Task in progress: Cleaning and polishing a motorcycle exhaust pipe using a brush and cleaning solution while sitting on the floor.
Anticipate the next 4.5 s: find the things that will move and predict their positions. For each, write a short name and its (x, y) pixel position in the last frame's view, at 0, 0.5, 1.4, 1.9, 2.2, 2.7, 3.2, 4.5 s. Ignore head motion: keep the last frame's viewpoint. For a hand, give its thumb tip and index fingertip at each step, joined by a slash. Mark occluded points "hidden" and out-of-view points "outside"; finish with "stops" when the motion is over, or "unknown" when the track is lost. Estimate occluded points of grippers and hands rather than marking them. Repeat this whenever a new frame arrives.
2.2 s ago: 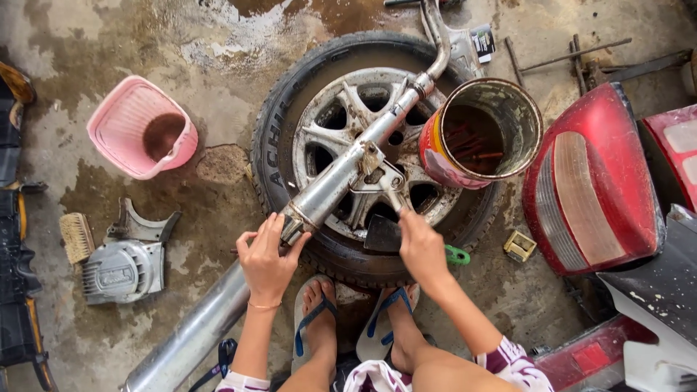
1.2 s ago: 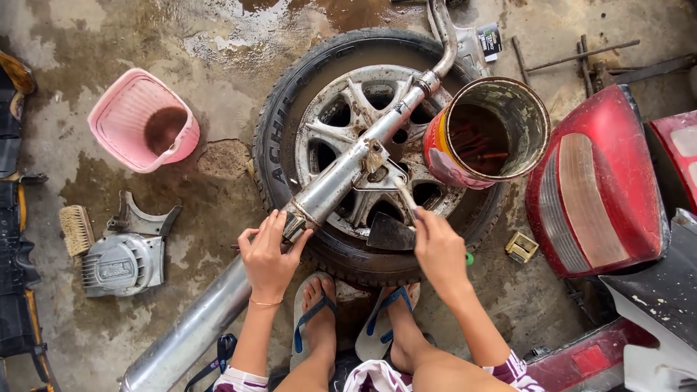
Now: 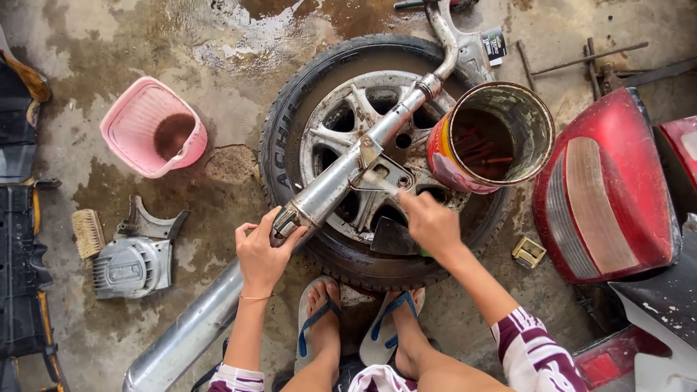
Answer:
purple and white toothbrush: (401, 197) (391, 202) (430, 197) (432, 210) (503, 163) (486, 140) (463, 171) (400, 181)
right hand: (409, 202)/(398, 196) (405, 210)/(389, 200) (432, 204)/(433, 197) (436, 219)/(436, 212) (514, 183)/(515, 162) (488, 149)/(489, 142) (478, 184)/(481, 187) (406, 194)/(411, 197)

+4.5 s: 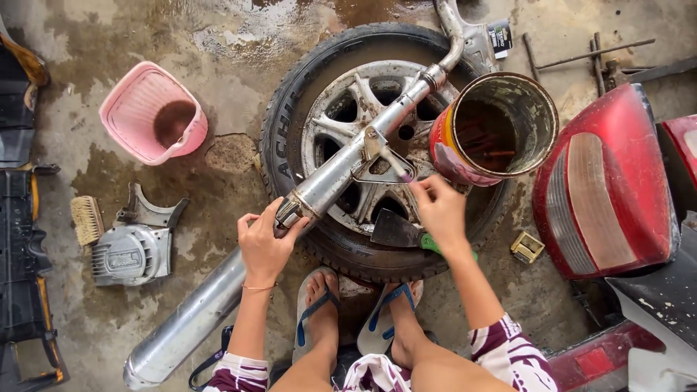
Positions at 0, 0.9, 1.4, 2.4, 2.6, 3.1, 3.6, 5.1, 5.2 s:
purple and white toothbrush: (403, 174) (428, 141) (400, 127) (394, 130) (394, 133) (397, 138) (403, 171) (401, 204) (403, 203)
left hand: (308, 219)/(283, 201) (291, 207)/(269, 195) (280, 207)/(267, 192) (284, 210)/(269, 194) (285, 210)/(269, 195) (286, 213)/(269, 199) (295, 213)/(272, 198) (311, 223)/(286, 208) (310, 223)/(285, 208)
right hand: (409, 187)/(413, 190) (450, 140)/(440, 136) (410, 118)/(418, 115) (409, 115)/(410, 117) (402, 116)/(407, 122) (405, 121)/(412, 121) (416, 170)/(427, 179) (406, 215)/(412, 219) (409, 214)/(413, 218)

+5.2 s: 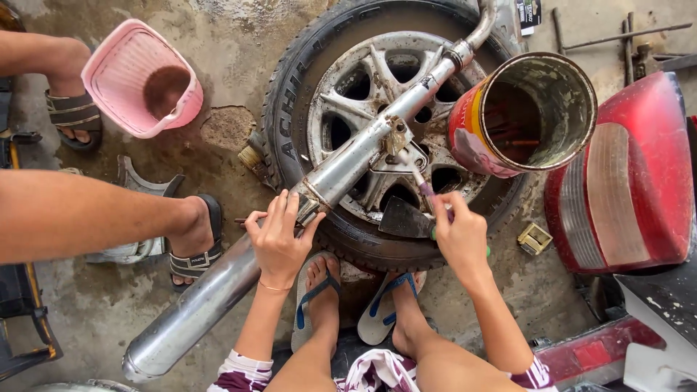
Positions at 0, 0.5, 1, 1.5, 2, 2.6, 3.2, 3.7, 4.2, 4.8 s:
purple and white toothbrush: (426, 188) (425, 186) (422, 189) (389, 183) (383, 186) (433, 160) (441, 138) (427, 123) (413, 112) (442, 141)
left hand: (324, 209)/(298, 193) (324, 209)/(298, 193) (320, 209)/(295, 192) (318, 205)/(292, 184) (314, 203)/(284, 181) (312, 203)/(284, 182) (307, 204)/(283, 182) (303, 203)/(279, 181) (303, 203)/(280, 181) (312, 201)/(286, 182)
right hand: (432, 201)/(436, 205) (428, 196)/(434, 202) (427, 199)/(431, 204) (387, 202)/(387, 196) (381, 203)/(381, 199) (459, 168)/(448, 166) (459, 128)/(469, 127) (443, 120)/(441, 117) (430, 107)/(422, 106) (452, 145)/(453, 142)

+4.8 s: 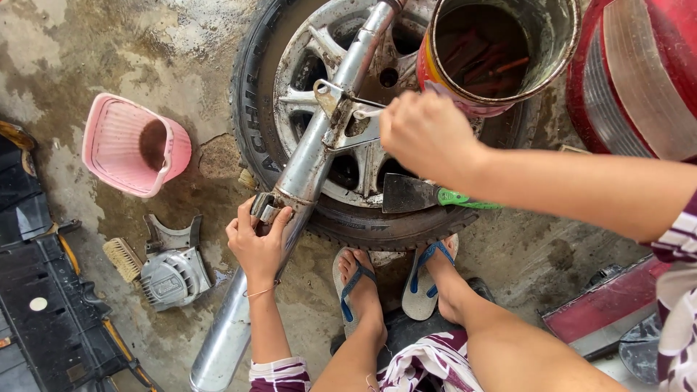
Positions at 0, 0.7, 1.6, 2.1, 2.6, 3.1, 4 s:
chrome motorcycle exhaust pipe: (300, 183) (299, 183) (308, 182) (308, 185) (317, 195) (315, 191) (311, 180)
purple and white toothbrush: (392, 110) (411, 126) (330, 80) (511, 31) (493, 22) (525, 22) (403, 134)
left hand: (292, 210)/(262, 201) (305, 210)/(272, 200) (315, 246)/(284, 204) (309, 243)/(273, 202) (316, 239)/(281, 213) (322, 238)/(282, 205) (320, 241)/(285, 204)
right hand: (404, 111)/(405, 106) (425, 138)/(429, 135) (338, 99)/(353, 86) (530, 36)/(533, 26) (507, 25)/(522, 16) (552, 32)/(557, 21) (412, 147)/(411, 145)

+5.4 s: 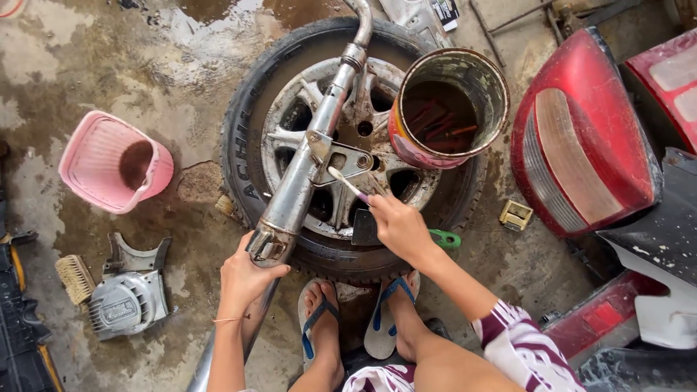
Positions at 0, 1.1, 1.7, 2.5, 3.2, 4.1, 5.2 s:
chrome motorcycle exhaust pipe: (283, 212) (282, 210) (281, 212) (281, 212) (287, 211) (294, 219) (299, 225)
purple and white toothbrush: (364, 197) (360, 190) (345, 184) (353, 187) (406, 191) (401, 186) (459, 123)
left hand: (290, 268)/(261, 233) (289, 265)/(258, 214) (287, 267)/(259, 217) (288, 267)/(259, 216) (290, 268)/(261, 220) (290, 278)/(270, 235) (289, 270)/(280, 243)
right hand: (374, 208)/(369, 207) (369, 202)/(364, 197) (358, 198)/(350, 192) (360, 198)/(355, 192) (412, 199)/(412, 195) (408, 203)/(409, 188) (468, 138)/(476, 129)

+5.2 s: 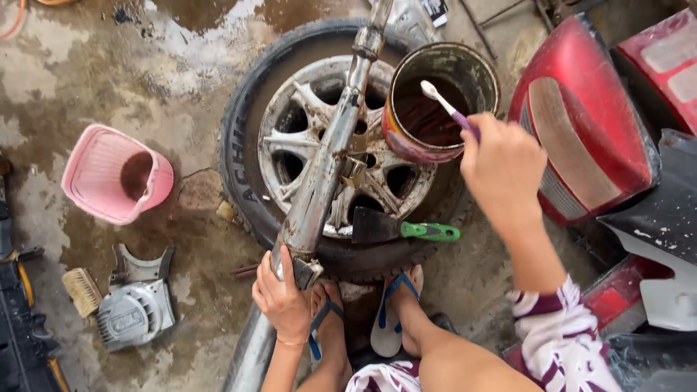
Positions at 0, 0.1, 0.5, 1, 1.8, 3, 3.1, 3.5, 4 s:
chrome motorcycle exhaust pipe: (302, 229) (301, 225) (299, 226) (295, 223) (291, 221) (290, 223) (289, 219) stops
purple and white toothbrush: (460, 119) (455, 96) (457, 124) (367, 198) (351, 194) (346, 198) (339, 200) (356, 185) (361, 179)
left hand: (294, 274)/(284, 247) (291, 275)/(284, 247) (305, 276)/(276, 243) (307, 272)/(268, 234) (305, 270)/(263, 235) (304, 271)/(263, 238) (307, 269)/(261, 234) stops
right hand: (469, 133)/(477, 124) (463, 106)/(474, 103) (469, 143)/(470, 128) (372, 212)/(368, 193) (359, 208)/(354, 197) (348, 209)/(345, 200) (339, 212)/(336, 203) (370, 195)/(362, 188) (380, 187)/(357, 171)

